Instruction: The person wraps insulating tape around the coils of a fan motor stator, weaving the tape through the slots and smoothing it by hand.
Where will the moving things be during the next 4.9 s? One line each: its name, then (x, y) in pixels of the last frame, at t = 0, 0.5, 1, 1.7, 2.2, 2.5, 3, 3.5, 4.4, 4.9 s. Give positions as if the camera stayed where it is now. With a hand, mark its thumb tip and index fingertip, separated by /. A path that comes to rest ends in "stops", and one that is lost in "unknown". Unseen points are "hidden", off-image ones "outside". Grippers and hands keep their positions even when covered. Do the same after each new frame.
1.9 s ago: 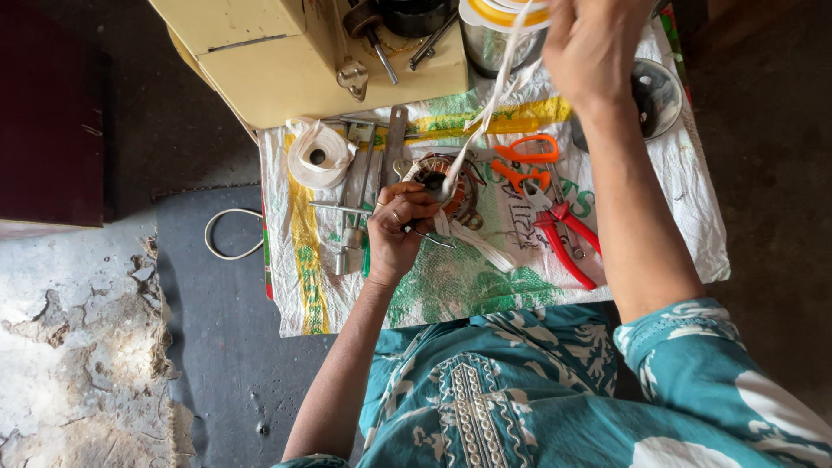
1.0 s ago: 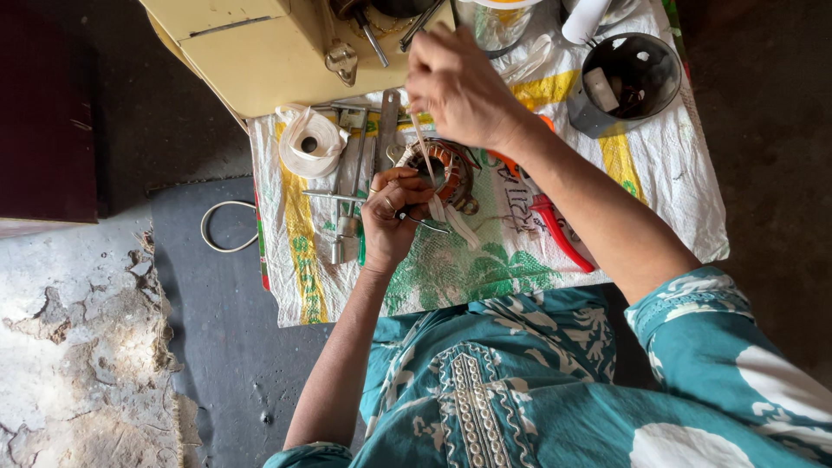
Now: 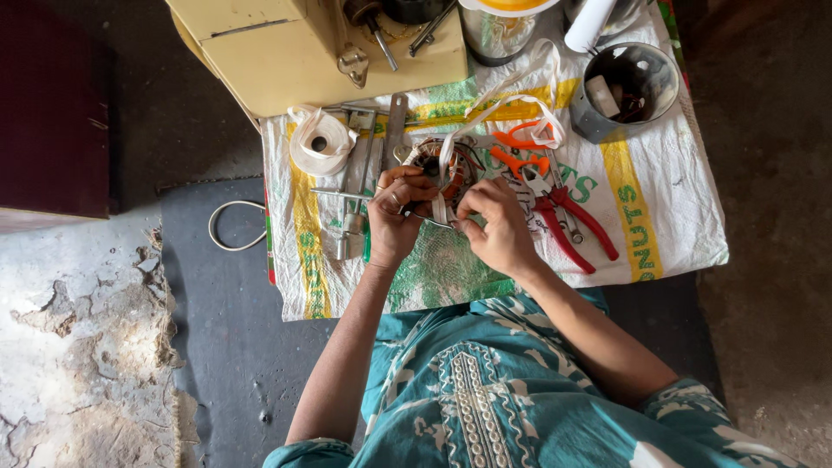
white insulating tape strip: (465, 130) (463, 144) (465, 142) (462, 142) (462, 144) (459, 143) (460, 141) (462, 142) (452, 208) (432, 159)
right hand: (460, 220)/(466, 215) (481, 224)/(472, 212) (473, 252)/(452, 245) (461, 252)/(456, 252) (486, 224)/(480, 219) (478, 227)/(476, 201) (482, 224)/(485, 188) (486, 212)/(478, 217) (453, 159)/(443, 162) (421, 136)/(428, 136)

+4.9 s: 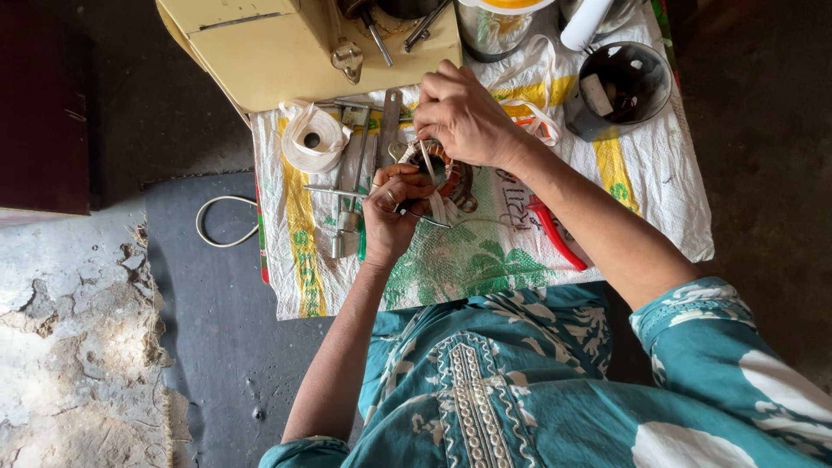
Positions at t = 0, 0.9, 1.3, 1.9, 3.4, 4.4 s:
white insulating tape strip: (428, 159) (441, 130) (441, 130) (437, 134) (433, 124) (451, 141)
right hand: (416, 135)/(424, 135) (457, 210)/(455, 204) (447, 207)/(454, 213) (460, 199)/(470, 204) (437, 155)/(435, 164) (444, 216)/(448, 208)

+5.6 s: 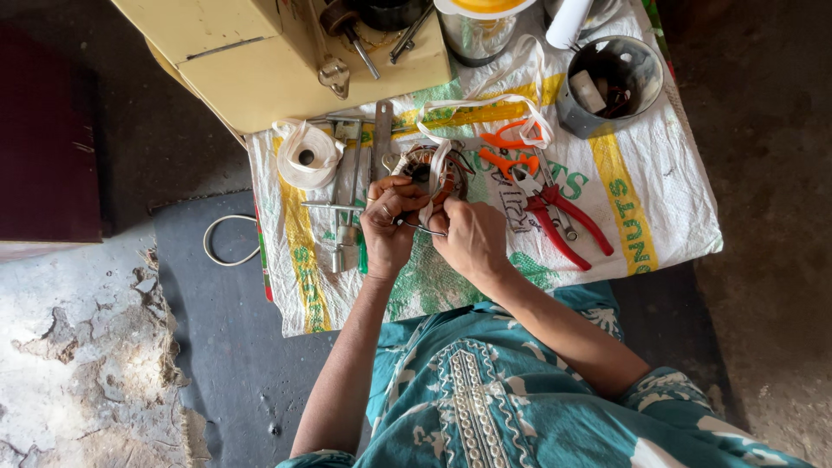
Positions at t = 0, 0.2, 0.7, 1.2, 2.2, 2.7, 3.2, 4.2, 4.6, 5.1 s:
white insulating tape strip: (441, 147) (443, 146) (436, 212) (423, 123) (422, 150) (422, 150) (417, 156) (424, 164) (421, 172) (417, 169)
left hand: (426, 207)/(426, 199) (428, 213)/(427, 201) (428, 207)/(425, 199) (429, 207)/(426, 197) (429, 208)/(426, 198) (431, 209)/(424, 198) (428, 209)/(424, 195) (435, 210)/(427, 195) (436, 204)/(420, 197) (426, 194)/(417, 172)
right hand: (434, 215)/(446, 219) (456, 201)/(472, 200) (427, 168)/(424, 170) (411, 169)/(414, 173) (411, 128)/(413, 131) (416, 135)/(423, 131) (415, 133)/(417, 137) (419, 143)/(419, 144) (423, 161)/(425, 155) (430, 149)/(429, 152)

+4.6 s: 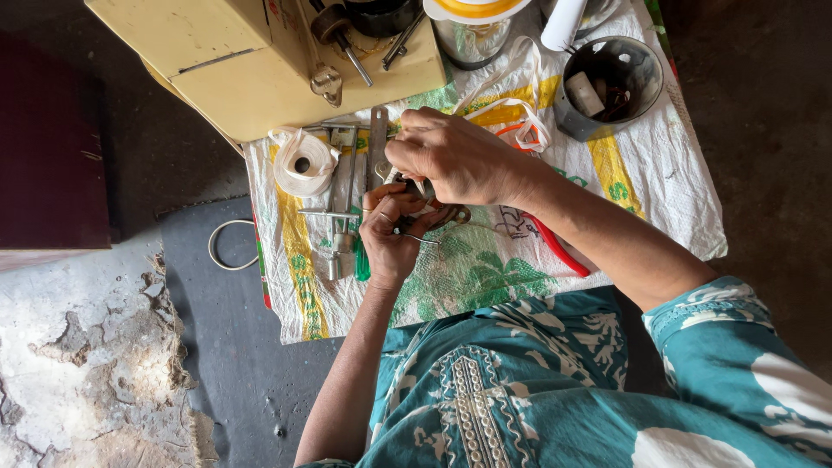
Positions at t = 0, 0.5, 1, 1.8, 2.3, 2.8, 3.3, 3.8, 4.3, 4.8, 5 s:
white insulating tape strip: (420, 185) (416, 181) (415, 183) (409, 153) (405, 147) (412, 148) (410, 146) (408, 146) (406, 151) (417, 136) (421, 153)
left hand: (437, 215)/(420, 208) (427, 206)/(418, 183) (393, 221)/(401, 176) (422, 179)/(404, 176) (404, 178)/(388, 179) (408, 167)/(390, 174) (401, 166)/(384, 176) (403, 166)/(387, 178) (398, 153)/(387, 152) (371, 204)/(347, 186) (437, 247)/(391, 215)
right hand: (423, 173)/(424, 168) (430, 162)/(428, 165) (418, 162)/(419, 164) (416, 119)/(417, 121) (421, 202)/(426, 194) (437, 200)/(428, 198) (435, 197)/(428, 191) (441, 188)/(442, 178) (426, 197)/(430, 189) (416, 187)/(428, 179) (416, 187)/(429, 185)

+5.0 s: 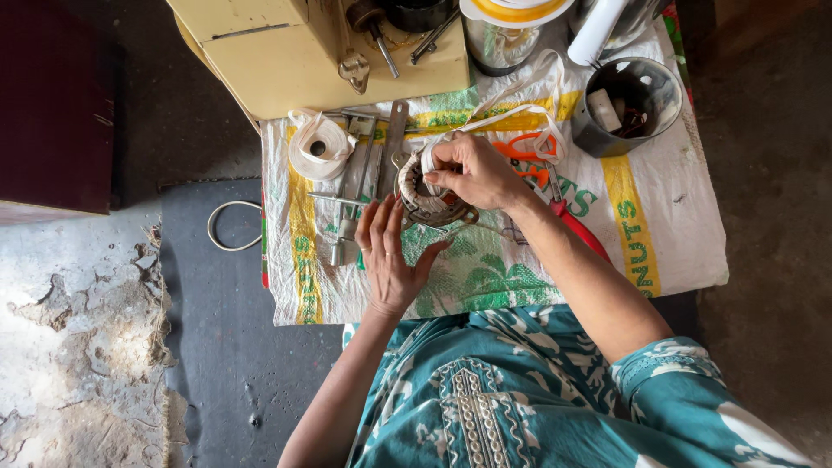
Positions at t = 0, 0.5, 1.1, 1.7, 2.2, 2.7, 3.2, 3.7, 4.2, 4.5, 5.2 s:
white insulating tape strip: (433, 148) (432, 149) (434, 148) (432, 152) (439, 158) (440, 159) (436, 160) (446, 159) (448, 166) (451, 167) (460, 167)
left hand: (441, 242)/(400, 205) (431, 215)/(429, 194) (428, 218)/(435, 198) (442, 217)/(437, 211) (435, 216)/(435, 211) (441, 212)/(435, 206) (446, 220)/(437, 204) (440, 216)/(439, 210) (440, 215)/(438, 206) stops
right hand: (425, 181)/(437, 180) (427, 186)/(437, 184) (429, 186)/(448, 182) (425, 189)/(442, 184) (431, 196)/(445, 193) (438, 202)/(453, 195) (430, 185)/(453, 184) (442, 203)/(456, 197) (451, 218)/(460, 206) (456, 222)/(459, 210) (460, 226)/(462, 216)

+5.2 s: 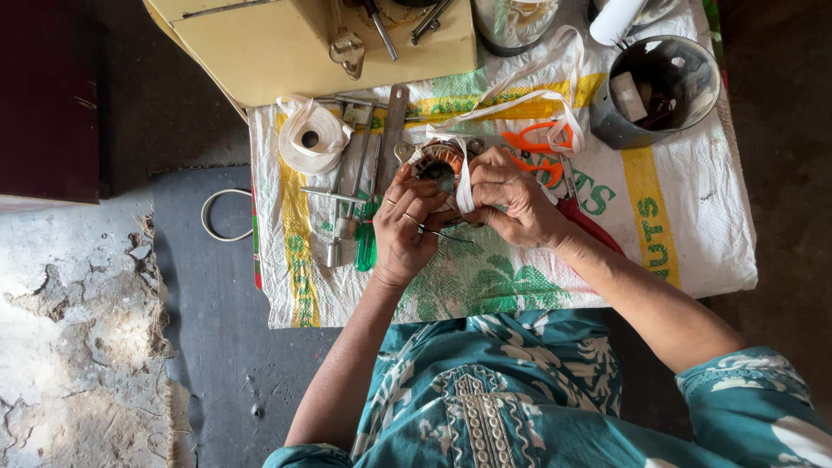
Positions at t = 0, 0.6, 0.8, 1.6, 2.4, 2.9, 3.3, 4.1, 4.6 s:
white insulating tape strip: (464, 159) (464, 160) (467, 156) (467, 155) (468, 157) (474, 154) (470, 153) (449, 140) (447, 142)
left hand: (441, 212)/(442, 197) (433, 217)/(439, 194) (428, 220)/(444, 192) (421, 237)/(421, 177) (441, 213)/(436, 196) (438, 181)/(449, 154) (436, 200)/(432, 194) (430, 210)/(435, 189) (441, 207)/(437, 193)
right hand: (463, 222)/(465, 212) (463, 222)/(469, 213) (464, 222)/(466, 212) (465, 217)/(473, 208) (468, 216)/(472, 207) (467, 213)/(474, 205) (462, 210)/(473, 204) (437, 180)/(454, 183) (438, 156)/(452, 168)

